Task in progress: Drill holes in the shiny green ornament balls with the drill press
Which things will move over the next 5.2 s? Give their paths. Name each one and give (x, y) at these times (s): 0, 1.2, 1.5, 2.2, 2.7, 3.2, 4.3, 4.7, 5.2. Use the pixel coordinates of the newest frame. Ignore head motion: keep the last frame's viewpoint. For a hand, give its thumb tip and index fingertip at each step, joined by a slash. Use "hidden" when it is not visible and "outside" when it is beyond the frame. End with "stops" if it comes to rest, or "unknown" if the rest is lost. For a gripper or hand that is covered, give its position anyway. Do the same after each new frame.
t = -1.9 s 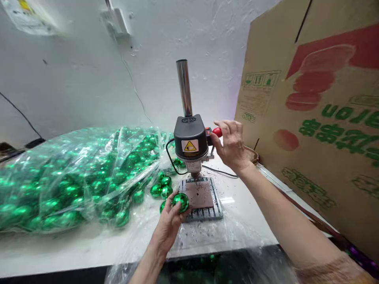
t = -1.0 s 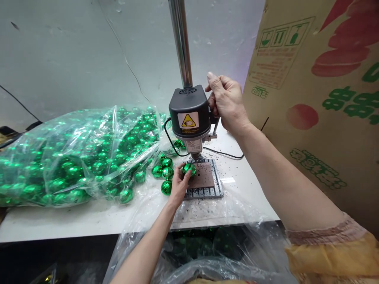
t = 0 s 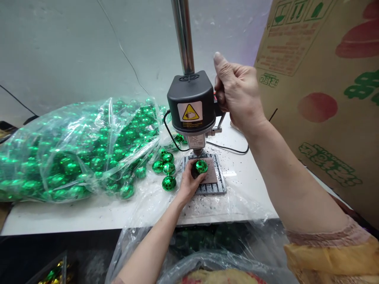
shiny green ornament ball: (201, 167) (201, 167) (202, 168) (201, 167) (202, 244) hidden hidden hidden hidden
shiny green ornament ball: (169, 183) (169, 183) (169, 183) (169, 183) (169, 183) (172, 183) (198, 168) (200, 166) (202, 168)
drill press lever with red knob: (221, 120) (215, 136) (216, 138) (217, 133) (219, 135) (218, 135) (225, 132) (223, 131) (220, 131)
left hand: (206, 173)/(199, 160) (206, 172)/(199, 160) (206, 172)/(200, 160) (206, 172)/(198, 160) (205, 253)/(206, 234) (176, 186)/(171, 175) (202, 171)/(197, 160) (206, 170)/(199, 157) (207, 172)/(199, 161)
right hand: (215, 41)/(219, 86) (231, 136)/(220, 135) (232, 146)/(220, 143) (226, 101)/(219, 124) (226, 94)/(221, 112) (223, 90)/(219, 116) (226, 96)/(222, 119) (223, 91)/(219, 118) (222, 97)/(220, 124)

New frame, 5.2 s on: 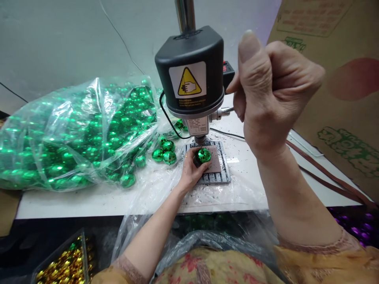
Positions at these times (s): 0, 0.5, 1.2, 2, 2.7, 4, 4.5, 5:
shiny green ornament ball: (169, 158) (169, 158) (169, 158) (169, 158) (169, 158) (200, 151) (203, 155) (203, 156)
drill press lever with red knob: (232, 109) (226, 118) (228, 121) (228, 116) (227, 113) (233, 109) (233, 108) (232, 117)
left hand: (209, 161)/(201, 149) (209, 161)/(201, 149) (210, 161)/(201, 149) (210, 161)/(201, 149) (190, 212)/(190, 200) (203, 155)/(196, 144) (209, 162)/(201, 150) (209, 163)/(201, 149)
right hand: (242, 39)/(232, 98) (247, 98)/(232, 132) (247, 129)/(237, 146) (245, 91)/(236, 127) (245, 46)/(228, 101) (247, 47)/(236, 103) (246, 54)/(239, 109) (246, 102)/(242, 140)

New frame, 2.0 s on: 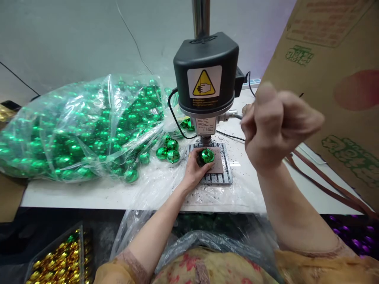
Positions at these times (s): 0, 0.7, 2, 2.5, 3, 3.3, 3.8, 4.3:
shiny green ornament ball: (173, 156) (173, 156) (204, 152) (207, 156) stops
drill press lever with red knob: (239, 117) (237, 114) (245, 111) (244, 110) (242, 118) (240, 121) (241, 122) (241, 112)
left hand: (213, 161)/(205, 149) (192, 210)/(192, 198) (207, 156)/(200, 144) (212, 162)/(205, 150) stops
right hand: (258, 94)/(245, 128) (260, 54)/(240, 103) (262, 55)/(248, 105) (261, 62)/(250, 111) (258, 104)/(250, 140) (252, 117)/(250, 147) (246, 128)/(250, 151) (260, 77)/(249, 120)

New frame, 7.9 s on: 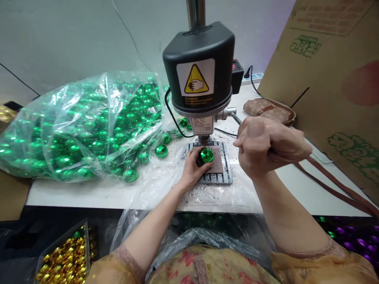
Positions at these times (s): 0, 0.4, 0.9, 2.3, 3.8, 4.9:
shiny green ornament ball: (162, 151) (162, 151) (162, 151) (196, 150) (207, 155) (206, 156)
drill press lever with red knob: (237, 120) (238, 120) (236, 115) (239, 111) (239, 116) (236, 122)
left hand: (211, 161)/(205, 147) (211, 161)/(205, 147) (211, 161)/(204, 147) (198, 151)/(192, 144) (212, 160)/(204, 149) (212, 160)/(204, 149)
right hand: (248, 120)/(247, 148) (243, 129)/(244, 152) (257, 84)/(245, 130) (260, 44)/(245, 106) (257, 103)/(247, 142) (240, 134)/(248, 157)

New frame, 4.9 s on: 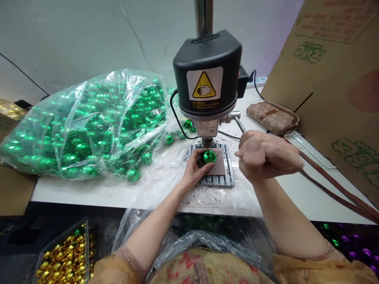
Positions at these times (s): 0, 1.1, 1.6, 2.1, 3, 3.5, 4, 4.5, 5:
shiny green ornament ball: (169, 139) (164, 136) (182, 159) (197, 157) (210, 159) stops
drill press lever with red knob: (241, 126) (239, 114) (242, 114) (246, 115) (250, 113) (246, 116) (245, 119) (242, 123) (242, 123)
left hand: (215, 162)/(207, 151) (171, 143)/(176, 138) (180, 155)/(183, 147) (201, 160)/(196, 147) (211, 164)/(206, 149) stops
right hand: (246, 138)/(252, 160) (268, 51)/(242, 98) (268, 50)/(246, 101) (274, 44)/(250, 105) (269, 52)/(250, 107) (267, 85)/(247, 128) (260, 113)/(256, 149) (249, 127)/(250, 153) (243, 136)/(248, 157)

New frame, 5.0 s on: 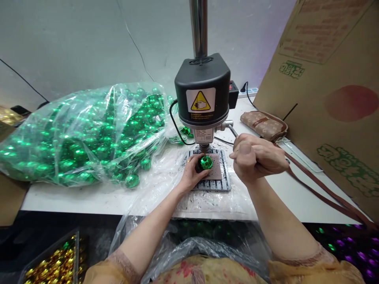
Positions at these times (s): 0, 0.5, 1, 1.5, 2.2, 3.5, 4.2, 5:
shiny green ornament ball: (206, 163) (206, 163) (185, 239) hidden hidden hidden hidden hidden
shiny green ornament ball: hidden hidden hidden hidden hidden (182, 158) (196, 160) (205, 162)
drill press lever with red knob: (234, 132) (235, 127) (234, 125) (234, 125) (232, 122) (238, 127) (239, 125) (238, 123)
left hand: (210, 169)/(206, 155) (210, 168)/(205, 154) (194, 248)/(194, 226) (178, 151)/(185, 144) (177, 143)/(180, 139) (184, 161)/(181, 152) (199, 163)/(195, 153) (210, 168)/(204, 155)
right hand: (235, 143)/(241, 162) (242, 115)/(240, 143) (249, 81)/(236, 119) (246, 86)/(235, 122) (249, 85)/(235, 123) (254, 87)/(236, 124) (253, 88)/(237, 126) (248, 78)/(237, 118)

